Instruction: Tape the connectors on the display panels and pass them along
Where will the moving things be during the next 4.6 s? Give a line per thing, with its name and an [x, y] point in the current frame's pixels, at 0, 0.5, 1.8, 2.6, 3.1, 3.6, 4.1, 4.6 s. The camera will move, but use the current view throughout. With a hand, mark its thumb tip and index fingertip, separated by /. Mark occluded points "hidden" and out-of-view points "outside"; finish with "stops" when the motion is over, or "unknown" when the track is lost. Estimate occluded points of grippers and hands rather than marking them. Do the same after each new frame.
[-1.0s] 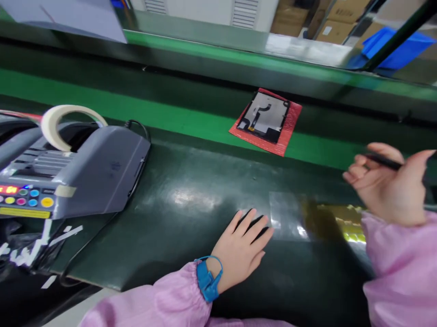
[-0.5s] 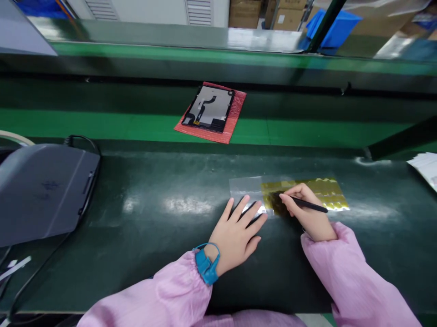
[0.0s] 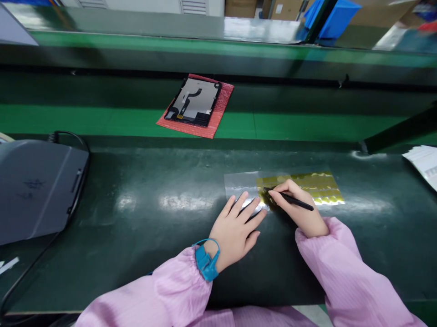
black tweezers: [292, 200] [303, 198] [300, 200] [298, 190] [297, 186] [309, 191] [247, 206] [245, 208]
white tape strip: hidden hidden outside outside [154, 176] [209, 168] [185, 173] [187, 171]
small yellow tape piece: hidden hidden [266, 191] hidden hidden [277, 167] [218, 196] [212, 199]
left hand: [258, 233]/[266, 212] [257, 233]/[265, 213] [219, 216]/[231, 208] outside [155, 190]/[155, 186] [211, 187]/[215, 178] [206, 205]/[209, 181] [209, 202]/[207, 180]
right hand: [269, 192]/[276, 198] [276, 187]/[282, 194] [287, 192]/[288, 198] unknown

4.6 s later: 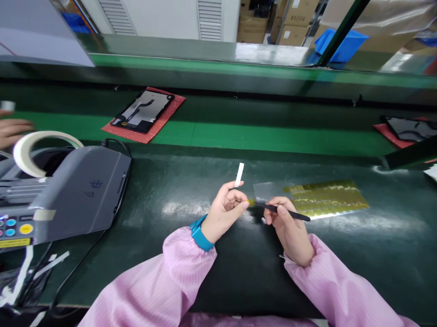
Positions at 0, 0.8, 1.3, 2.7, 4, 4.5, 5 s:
black tweezers: [283, 212] [331, 190] hidden [234, 169] [304, 188] [264, 189] [281, 218]
display panel with flex cable: [410, 128] [410, 128] [395, 125] [235, 149] [255, 191] [232, 196] [230, 188]
red bubble wrap sleeve: [406, 133] [406, 133] [389, 130] [217, 150] [239, 198] [230, 201] [229, 190]
white tape strip: [239, 174] [236, 171] [232, 159] hidden [176, 140] [166, 158] [227, 226]
small yellow tape piece: [251, 203] [298, 173] [381, 123] hidden hidden hidden [243, 214]
left hand: [251, 204]/[242, 185] [241, 194]/[237, 181] [235, 183]/[230, 173] [221, 156]/[223, 150] [209, 162]/[185, 143] [202, 180]/[191, 155] [211, 232]/[237, 221]
right hand: [278, 205]/[270, 206] [326, 183]/[318, 184] [353, 142]/[354, 146] [221, 165]/[233, 158] [279, 183]/[298, 186] [251, 185]/[267, 186] [280, 211]/[270, 215]

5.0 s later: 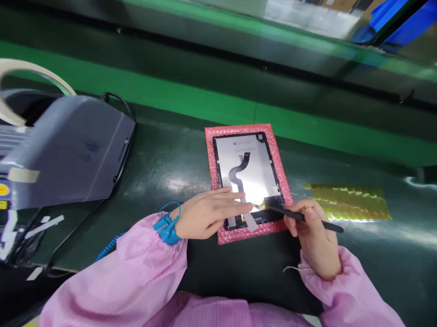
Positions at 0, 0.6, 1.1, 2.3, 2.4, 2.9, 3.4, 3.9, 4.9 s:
black tweezers: [304, 218] [295, 223] [290, 226] [289, 227] [290, 228] [289, 227] [319, 208] [290, 163] [251, 173]
white tape strip: [250, 221] [256, 224] [258, 221] [257, 221] [257, 221] [257, 223] [268, 220] [273, 167] [231, 184]
small yellow tape piece: [260, 206] [248, 216] stops
left hand: [220, 219]/[252, 212] [221, 219]/[260, 208] [223, 215]/[259, 199] [225, 214]/[259, 198] [225, 214]/[259, 197] [225, 213]/[259, 198] [228, 216]/[265, 208] [217, 193]/[239, 179] [219, 193]/[233, 191]
right hand: [305, 210]/[290, 212] [282, 219]/[291, 225] [273, 223]/[284, 229] [271, 225]/[282, 229] [271, 225]/[283, 229] [270, 225]/[282, 229] [307, 212]/[303, 211] [254, 179]/[283, 178] [227, 179]/[252, 172]

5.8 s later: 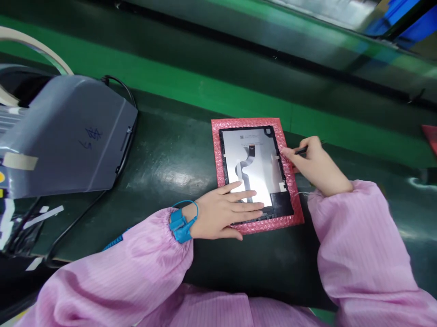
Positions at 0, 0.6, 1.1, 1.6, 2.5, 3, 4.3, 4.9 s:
black tweezers: [300, 150] [348, 65] [364, 186] [358, 215] [392, 205] hidden [389, 201] [287, 246]
display panel with flex cable: [255, 175] [294, 68] [305, 65] stops
red bubble wrap sleeve: [255, 175] [295, 70] [302, 75] stops
display panel with flex cable: hidden outside outside outside outside outside [266, 152] [232, 190]
red bubble wrap sleeve: hidden outside outside outside outside [416, 129] [251, 154] [211, 190]
small yellow tape piece: [259, 168] [267, 113] [280, 83] [280, 83] hidden hidden hidden hidden
small yellow tape piece: hidden hidden hidden [323, 199] [347, 184] hidden [320, 169] [238, 228]
left hand: [244, 237]/[263, 217] [235, 212]/[260, 196] [267, 231]/[283, 218] [293, 227]/[308, 210] [292, 226]/[308, 210] [298, 219]/[308, 205] [247, 158]/[244, 154] [200, 230]/[171, 201]
right hand: [280, 150]/[299, 149] [319, 60]/[336, 64] [372, 173]/[346, 170] [333, 200]/[334, 205] [374, 186]/[367, 191] [419, 143]/[428, 144] [364, 191]/[335, 188] [270, 234]/[276, 245]

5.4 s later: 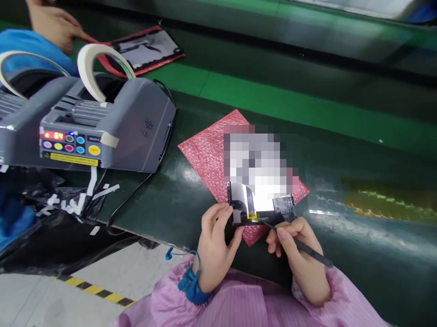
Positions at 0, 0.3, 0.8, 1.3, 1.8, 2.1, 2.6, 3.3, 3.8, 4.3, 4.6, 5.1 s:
left hand: [234, 223]/[232, 207] [239, 227]/[241, 213] [240, 228]/[245, 212] [239, 227]/[245, 212] [243, 228]/[250, 219] [242, 229]/[249, 219] [242, 229]/[252, 218] [238, 229]/[250, 219] stops
right hand: [280, 227]/[285, 241] [276, 226]/[282, 238] [273, 226]/[280, 235] [272, 226]/[278, 234] [270, 228]/[278, 234] [270, 228]/[278, 235] [269, 227]/[277, 234] [272, 227]/[281, 235] [272, 229]/[281, 235] [269, 229]/[278, 235] stops

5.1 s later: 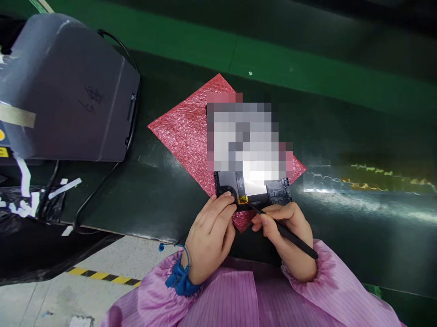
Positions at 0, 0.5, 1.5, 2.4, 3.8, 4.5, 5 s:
black tweezers: [284, 231] [283, 231] [287, 229] [310, 235] [248, 145] [290, 104] [306, 76]
display panel with flex cable: [247, 157] [247, 157] [247, 157] [247, 157] [247, 157] [248, 160] [255, 103]
red bubble wrap sleeve: [227, 150] [227, 150] [227, 150] [227, 150] [227, 150] [227, 150] [228, 103]
white tape strip: [25, 175] [25, 175] [25, 175] [30, 174] [226, 164] hidden hidden
small yellow tape piece: [243, 199] [243, 199] [243, 200] [243, 200] [243, 200] [243, 200] [242, 153]
left hand: [226, 218]/[239, 206] [226, 217]/[239, 206] [232, 217]/[244, 203] [0, 175]/[42, 182] [222, 195]/[232, 181] [240, 210]/[236, 184] [218, 192]/[220, 167]
right hand: [259, 219]/[269, 225] [258, 218]/[268, 222] [263, 212]/[273, 219] [290, 216]/[291, 220] [216, 153]/[242, 147] [262, 110]/[286, 106] [271, 80]/[301, 72]

